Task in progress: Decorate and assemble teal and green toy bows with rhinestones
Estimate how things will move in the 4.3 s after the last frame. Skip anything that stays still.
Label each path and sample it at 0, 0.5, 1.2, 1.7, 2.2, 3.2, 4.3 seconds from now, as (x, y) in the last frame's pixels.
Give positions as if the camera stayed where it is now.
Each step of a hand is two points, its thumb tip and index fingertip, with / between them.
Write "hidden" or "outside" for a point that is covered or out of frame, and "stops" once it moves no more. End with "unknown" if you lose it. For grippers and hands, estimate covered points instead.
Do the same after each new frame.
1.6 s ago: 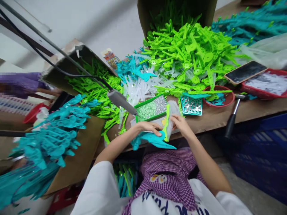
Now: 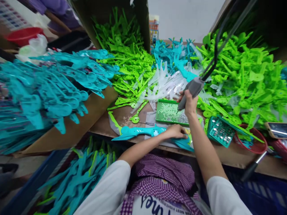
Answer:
grey electric screwdriver: (190, 93) (182, 102) (177, 103) (188, 110) (206, 119) (213, 130) (198, 104)
right hand: (185, 91)/(180, 94) (184, 99)/(176, 101) (182, 101)/(176, 104) unknown

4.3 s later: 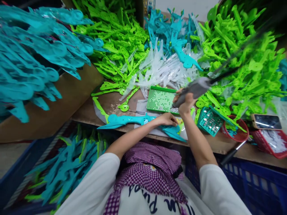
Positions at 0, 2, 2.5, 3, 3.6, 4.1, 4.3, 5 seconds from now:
grey electric screwdriver: (192, 92) (191, 122) (214, 91) (186, 92) (191, 90) (229, 139) (218, 136) (214, 135)
right hand: (197, 98)/(183, 97) (184, 132)/(169, 119) (215, 90)/(187, 92) (182, 92)/(173, 93) (189, 89)/(176, 88) (232, 151)/(203, 131) (223, 146)/(198, 131) (220, 144)/(200, 132)

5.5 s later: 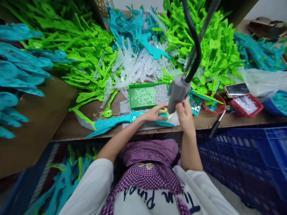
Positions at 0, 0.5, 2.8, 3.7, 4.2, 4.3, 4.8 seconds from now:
teal and green toy bow: (134, 117) (133, 118) (134, 121) (134, 121) (137, 121) (138, 123) (138, 126)
grey electric screwdriver: (178, 93) (136, 53) stops
left hand: (168, 121)/(173, 108) (154, 95)/(160, 95) (120, 121)/(120, 116) (127, 124)/(128, 119) (92, 129)/(87, 126) (92, 132)/(93, 129) (83, 136)/(89, 136)
right hand: (178, 103)/(174, 100) (173, 124)/(173, 130) (237, 96)/(232, 103) (150, 116)/(148, 112) (110, 139)/(113, 141) (108, 133)/(108, 137) (107, 137)/(104, 147)

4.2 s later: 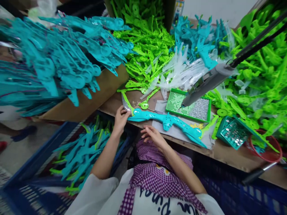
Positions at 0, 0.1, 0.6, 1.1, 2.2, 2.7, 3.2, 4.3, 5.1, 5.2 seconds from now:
teal and green toy bow: (167, 121) (170, 125) (171, 127) (169, 124) (177, 121) (179, 121) (178, 120) (165, 121) (165, 122) (165, 124)
left hand: (130, 111)/(126, 107) (131, 114)/(130, 112) (125, 115)/(128, 116) (123, 108)/(127, 108) (137, 112)/(127, 105) (223, 148)/(217, 145) (225, 146)/(219, 143) (161, 123)/(161, 116) (154, 123)/(162, 119) (153, 124)/(161, 120)
right hand: (145, 128)/(143, 129) (144, 122)/(140, 124) (142, 124)/(136, 131) (216, 140)/(215, 136) (257, 131)/(244, 128) (264, 133)/(245, 129) (265, 138)/(245, 130) (195, 136)/(198, 125) (194, 132)/(193, 125) (195, 129)/(195, 123)

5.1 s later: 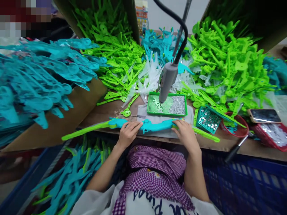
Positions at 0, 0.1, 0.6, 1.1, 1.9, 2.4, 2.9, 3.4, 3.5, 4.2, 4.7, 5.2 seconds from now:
teal and green toy bow: (147, 125) (146, 127) (148, 125) (151, 126) (149, 126) (150, 126) (149, 125) (154, 124) (154, 124) (154, 125) (153, 126) (148, 129)
small hammer with black handle: (237, 147) (237, 147) (241, 143) (248, 162) (186, 148) (201, 151) (201, 153) (187, 144) (170, 140) (135, 133) (119, 134) (134, 110)
left hand: (137, 129)/(143, 123) (136, 129)/(143, 124) (140, 131)/(147, 124) (145, 135)/(151, 127) (143, 133)/(151, 127) (143, 133)/(152, 127) (143, 132)/(151, 126) (148, 132)/(153, 123) (139, 131)/(140, 120) (105, 132)/(102, 134) (104, 132)/(103, 133) (93, 136)/(93, 134)
right hand: (174, 128)/(173, 122) (173, 125)/(172, 119) (244, 140)/(244, 144) (244, 155)/(246, 157) (188, 152)/(189, 140) (195, 152)/(197, 141) (202, 157)/(204, 148) (181, 148)/(181, 137) (172, 146)/(171, 135) (135, 137)/(130, 128) (121, 138)/(115, 130) (129, 110)/(127, 104)

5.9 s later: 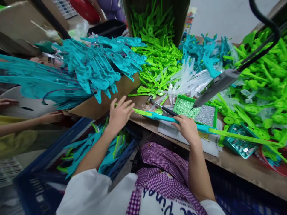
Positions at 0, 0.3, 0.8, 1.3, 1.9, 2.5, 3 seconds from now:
teal and green toy bow: (179, 121) (177, 120) (184, 120) (183, 119) (183, 121) (183, 113) (187, 110)
left hand: (133, 109)/(136, 106) (138, 108)/(140, 108) (170, 118)/(171, 114) (169, 119)/(171, 114) (171, 119)/(171, 114) (170, 109)/(166, 116) (149, 114)/(151, 109)
right hand: (173, 121)/(173, 119) (173, 120)/(174, 119) (193, 125)/(193, 116) (197, 127)/(195, 122) (220, 150)/(224, 145) (229, 122)/(229, 114) (233, 119)/(230, 110)

